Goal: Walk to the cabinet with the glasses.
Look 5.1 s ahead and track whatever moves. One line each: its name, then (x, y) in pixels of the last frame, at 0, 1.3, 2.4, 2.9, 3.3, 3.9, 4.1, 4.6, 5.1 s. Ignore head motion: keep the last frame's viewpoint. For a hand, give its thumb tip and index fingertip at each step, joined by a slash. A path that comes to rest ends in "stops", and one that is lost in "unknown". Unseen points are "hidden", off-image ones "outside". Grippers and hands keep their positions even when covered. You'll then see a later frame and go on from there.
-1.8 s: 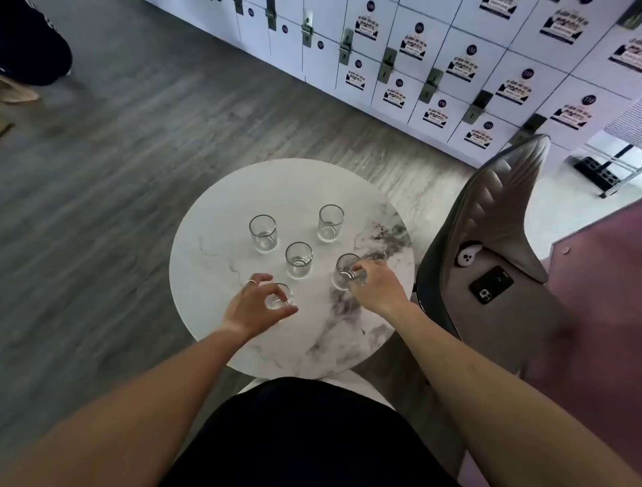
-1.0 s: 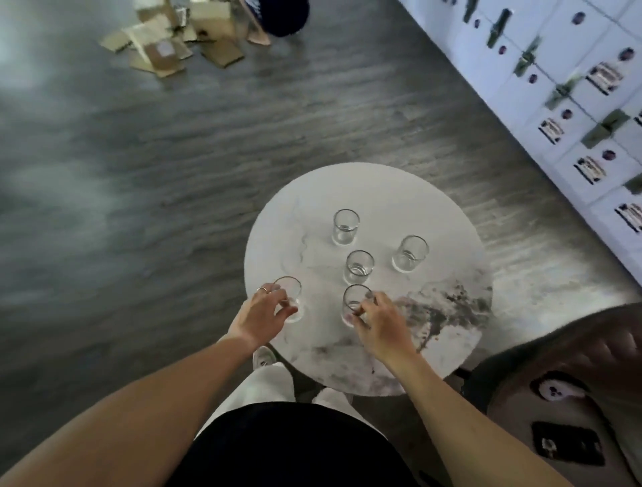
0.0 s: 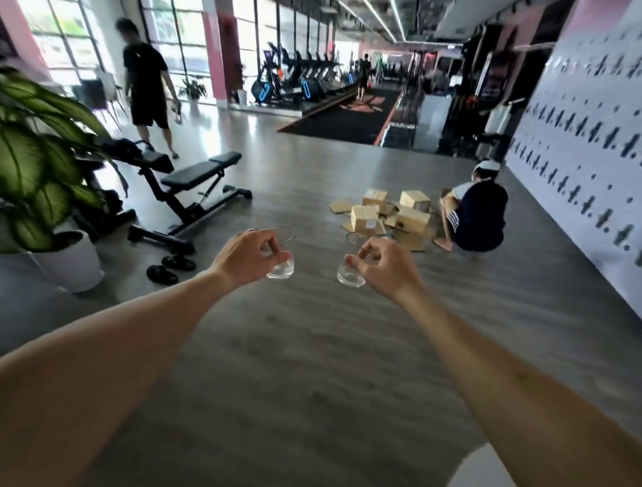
clear drinking glass: (279, 254) (120, 121) outside outside outside outside outside outside outside
clear drinking glass: (354, 261) (173, 117) (30, 89) outside outside outside outside outside outside
left hand: (291, 257)/(276, 256) (129, 122)/(120, 123) outside outside outside outside outside outside outside
right hand: (345, 259)/(359, 262) (167, 116)/(176, 118) (23, 88)/(33, 89) outside outside outside outside outside outside

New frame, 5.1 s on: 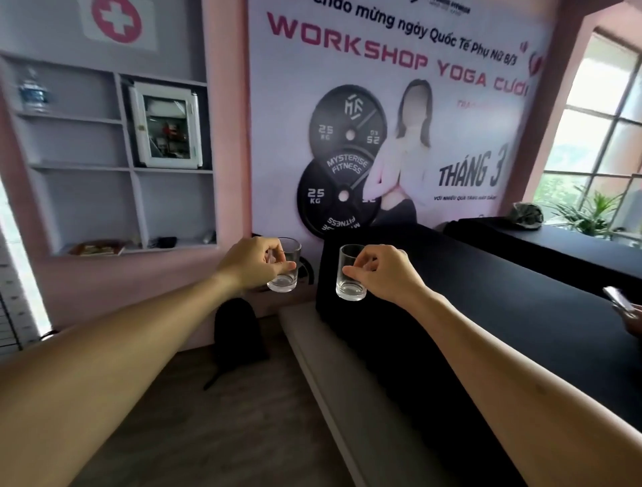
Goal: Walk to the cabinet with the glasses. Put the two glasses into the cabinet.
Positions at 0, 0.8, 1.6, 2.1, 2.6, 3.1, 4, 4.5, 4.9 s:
clear drinking glass: (283, 265) (211, 210) (145, 183) (112, 162) (69, 153) (49, 148) stops
clear drinking glass: (352, 273) (251, 211) (176, 185) (138, 163) (95, 154) (75, 152) (58, 150) (53, 150) (53, 148)
left hand: (294, 265)/(280, 264) (217, 212)/(206, 213) (150, 186)/(142, 187) (112, 166)/(105, 168) (70, 156)/(62, 157) (53, 151)/(46, 152) (50, 149)/(35, 142) stops
right hand: (344, 268)/(354, 270) (245, 210)/(252, 211) (171, 184)/(177, 185) (135, 162)/(138, 164) (92, 153)/(95, 154) (73, 152)/(76, 153) (56, 150)/(63, 149) (62, 153)/(55, 151) (62, 156)/(54, 151)

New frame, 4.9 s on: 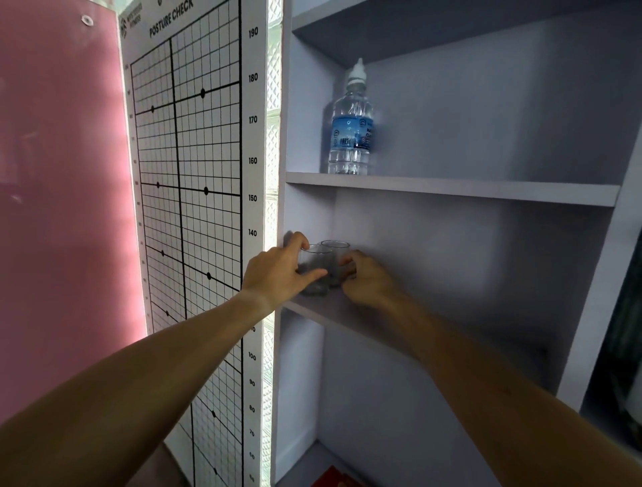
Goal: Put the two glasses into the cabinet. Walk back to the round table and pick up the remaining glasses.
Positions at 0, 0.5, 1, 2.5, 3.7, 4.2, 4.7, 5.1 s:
clear drinking glass: (336, 263) (333, 276) hidden hidden hidden hidden hidden hidden
left hand: (324, 268)/(304, 247) (226, 303)/(211, 276) outside unknown
right hand: (348, 284)/(340, 267) (241, 306)/(244, 299) outside outside outside outside outside outside

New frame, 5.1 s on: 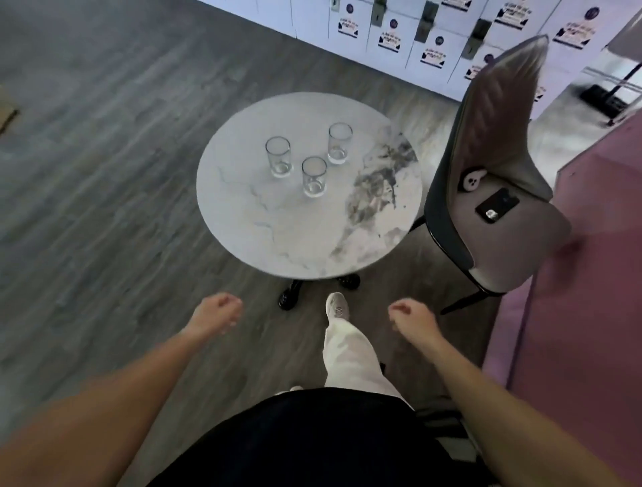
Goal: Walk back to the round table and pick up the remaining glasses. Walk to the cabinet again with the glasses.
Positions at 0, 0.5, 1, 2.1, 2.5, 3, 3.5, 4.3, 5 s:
clear drinking glass: (279, 157) (279, 157) (277, 161) outside hidden hidden hidden hidden hidden
clear drinking glass: (314, 177) (314, 177) (312, 176) outside outside hidden hidden hidden hidden
left hand: (238, 307)/(241, 311) (281, 156)/(273, 137) (279, 165)/(277, 167) outside unknown
right hand: (391, 316)/(386, 317) (329, 173)/(326, 157) (316, 184)/(317, 182) outside unknown

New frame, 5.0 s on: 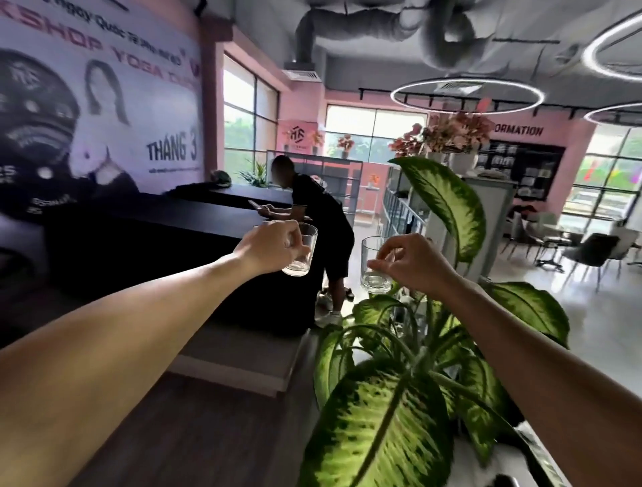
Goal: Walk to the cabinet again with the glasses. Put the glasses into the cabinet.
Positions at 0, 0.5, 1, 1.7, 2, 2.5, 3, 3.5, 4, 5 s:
clear drinking glass: (299, 250) (271, 221) (194, 213) (116, 198) (73, 188) outside outside outside outside outside
clear drinking glass: (377, 265) (316, 221) (242, 214) (161, 196) (128, 187) (39, 182) outside outside outside outside
left hand: (312, 251)/(298, 249) (277, 220)/(269, 221) (199, 212)/(191, 213) (121, 197)/(114, 198) (78, 188)/(71, 187) outside outside outside outside outside
right hand: (366, 265)/(379, 266) (310, 220)/(318, 220) (237, 213)/(243, 214) (158, 196)/(162, 196) (124, 188)/(128, 188) (34, 185)/(40, 183) outside outside outside outside

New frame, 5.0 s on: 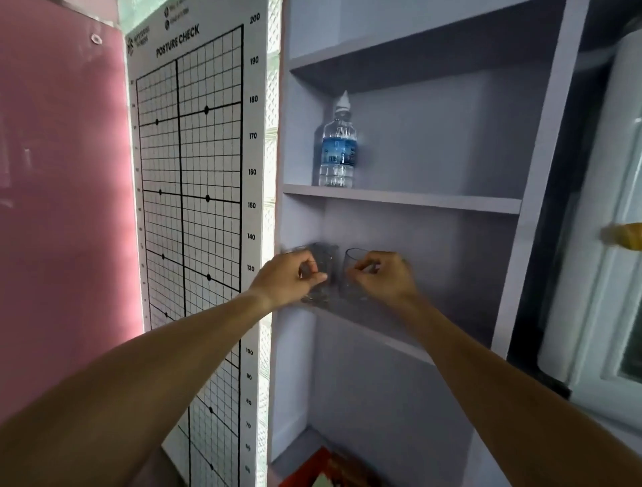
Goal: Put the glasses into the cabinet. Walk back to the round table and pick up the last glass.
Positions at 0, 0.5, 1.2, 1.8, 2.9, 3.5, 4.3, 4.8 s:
clear drinking glass: (319, 277) (327, 280) (327, 278) (333, 277) hidden hidden hidden hidden
left hand: (326, 277)/(314, 277) (339, 277)/(320, 265) (340, 275)/(317, 252) (340, 274)/(319, 251) unknown
right hand: (348, 270)/(353, 273) (343, 268)/(348, 269) (350, 271)/(357, 252) (356, 272)/(358, 255) outside outside outside outside

